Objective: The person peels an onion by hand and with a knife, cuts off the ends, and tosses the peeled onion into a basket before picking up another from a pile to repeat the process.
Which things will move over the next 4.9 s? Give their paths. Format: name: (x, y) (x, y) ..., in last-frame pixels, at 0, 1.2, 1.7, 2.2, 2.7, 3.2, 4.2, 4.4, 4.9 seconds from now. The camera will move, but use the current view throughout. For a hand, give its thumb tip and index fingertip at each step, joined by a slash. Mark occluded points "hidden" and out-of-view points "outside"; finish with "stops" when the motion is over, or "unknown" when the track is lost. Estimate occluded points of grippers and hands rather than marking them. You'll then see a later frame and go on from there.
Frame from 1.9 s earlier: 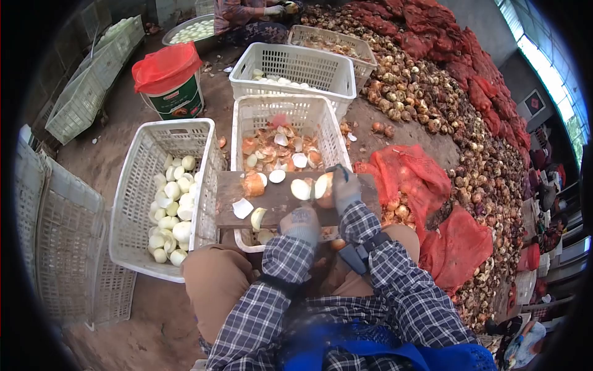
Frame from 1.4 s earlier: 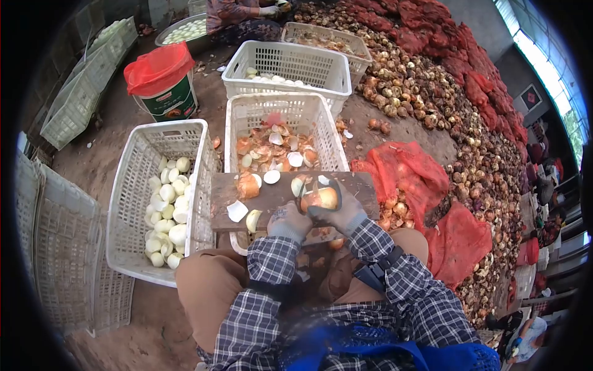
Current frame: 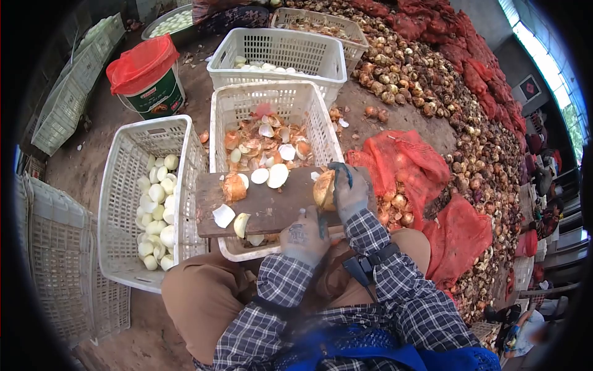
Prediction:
large onion: (324, 189) (329, 186) (343, 178) (375, 168) (374, 175) (384, 160) (379, 157) (380, 159) (361, 171)
small knife: (322, 221) hidden (309, 200) (323, 172) (340, 191) (331, 215) (326, 192) (322, 192) (308, 179)
left hand: (324, 226)/(312, 215) (315, 224)/(302, 215) (311, 218)/(299, 214) (313, 215)/(320, 191) (326, 233)/(329, 209) (333, 240)/(334, 215) (324, 217)/(323, 187) (319, 216)/(318, 190) (307, 206)/(311, 201)
right hand: (339, 170)/(335, 166) (338, 165)/(338, 159) (332, 190)/(346, 166) (400, 187)/(364, 137) (382, 218)/(364, 137) (418, 182)/(376, 131) (382, 186)/(383, 130) (375, 189)/(386, 130) (376, 191)/(355, 146)

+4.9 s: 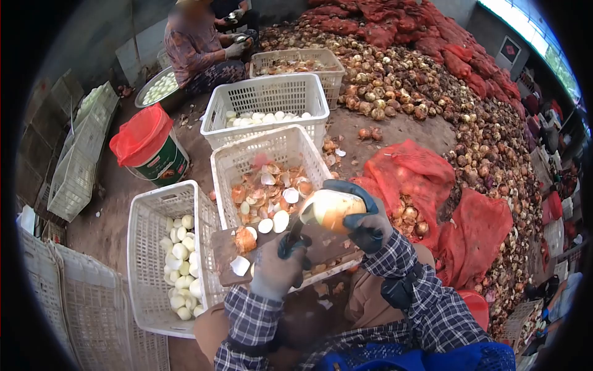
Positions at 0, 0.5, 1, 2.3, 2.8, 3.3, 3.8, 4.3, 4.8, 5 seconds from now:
large onion: (337, 210) (322, 213) (337, 216) (331, 216) (331, 212) (326, 217) (328, 218) (324, 232) (333, 228) (330, 231)
small knife: (298, 224) (296, 235) (289, 232) (320, 229) (305, 236) (289, 228) (303, 230) (283, 221) (295, 240) (271, 223)
left hand: (302, 248)/(306, 242) (303, 249)/(295, 229) (297, 247)/(301, 239) (307, 257)/(298, 227) (302, 257)/(288, 231) (290, 258)/(283, 219) (290, 260)/(291, 225) (284, 246)/(283, 227) (296, 261)/(289, 233) (286, 248)/(287, 232)
right hand: (350, 226)/(331, 187) (311, 235)/(326, 187) (357, 218)/(327, 193) (348, 212)/(324, 195) (342, 217)/(330, 190) (322, 246)/(324, 188) (324, 238)/(325, 191) (337, 248)/(316, 198) (354, 254)/(325, 188) (355, 250)/(321, 192)

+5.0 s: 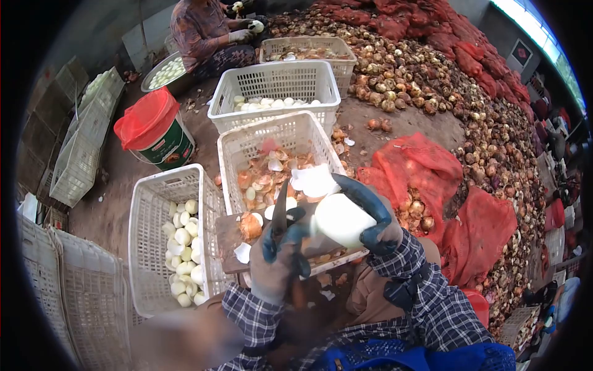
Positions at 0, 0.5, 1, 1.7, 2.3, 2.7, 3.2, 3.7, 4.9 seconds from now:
large onion: (343, 220) (323, 216) (341, 208) (345, 205) (331, 222) (343, 211) (353, 198) (350, 206) (336, 217)
small knife: (281, 209) (288, 207) (303, 221) (304, 226) (285, 199) (285, 209) (334, 225) (312, 222) (304, 234)
left hand: (296, 235)/(297, 219) (309, 229)/(301, 221) (308, 231)/(296, 205) (308, 252)/(307, 234) (311, 225)/(294, 205) (296, 219)/(285, 203) (327, 251)/(319, 216) (317, 249)/(313, 211) (294, 260)/(292, 222)
right hand: (369, 240)/(334, 179) (336, 230)/(324, 189) (355, 211)/(338, 184) (347, 223)/(342, 177) (329, 253)/(324, 190) (370, 216)/(325, 183) (384, 200)/(341, 169) (370, 220)/(343, 168) (328, 251)/(327, 180)

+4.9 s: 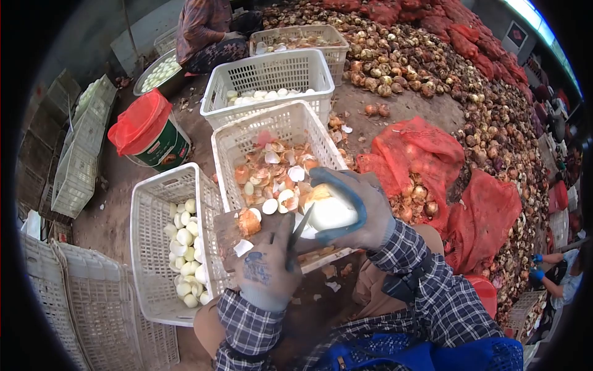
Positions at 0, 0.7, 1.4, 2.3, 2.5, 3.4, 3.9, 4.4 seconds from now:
large onion: (331, 210) (323, 234) (340, 202) (334, 206) (333, 209) (341, 208) (334, 221) (364, 176)
small knife: (300, 228) (262, 210) (301, 220) (294, 224) (297, 227) (297, 224) (288, 221) (263, 219)
left hand: (292, 255)/(286, 216) (282, 226)/(284, 212) (300, 234)/(282, 209) (300, 247)/(296, 207) (295, 245)/(295, 208) (291, 251)/(287, 218) (286, 248)/(277, 217) (271, 229)/(267, 208)
right hand: (325, 245)/(319, 171) (325, 270)/(309, 186) (362, 189)/(326, 179) (330, 243)/(327, 167) (332, 246)/(327, 170) (352, 233)/(323, 167) (351, 258)/(314, 177) (400, 154)/(339, 158)

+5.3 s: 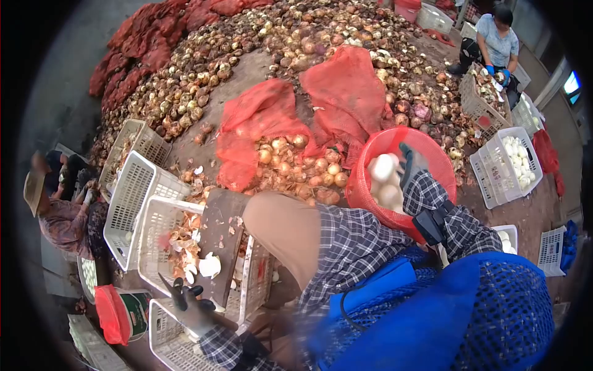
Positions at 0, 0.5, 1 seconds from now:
small knife: (170, 288) (163, 291) (175, 275)
left hand: (182, 288)/(177, 280) (174, 288)/(157, 291) (191, 275)/(192, 275)
right hand: (401, 141)/(398, 144) (261, 97)/(258, 101) (287, 182)/(291, 181)

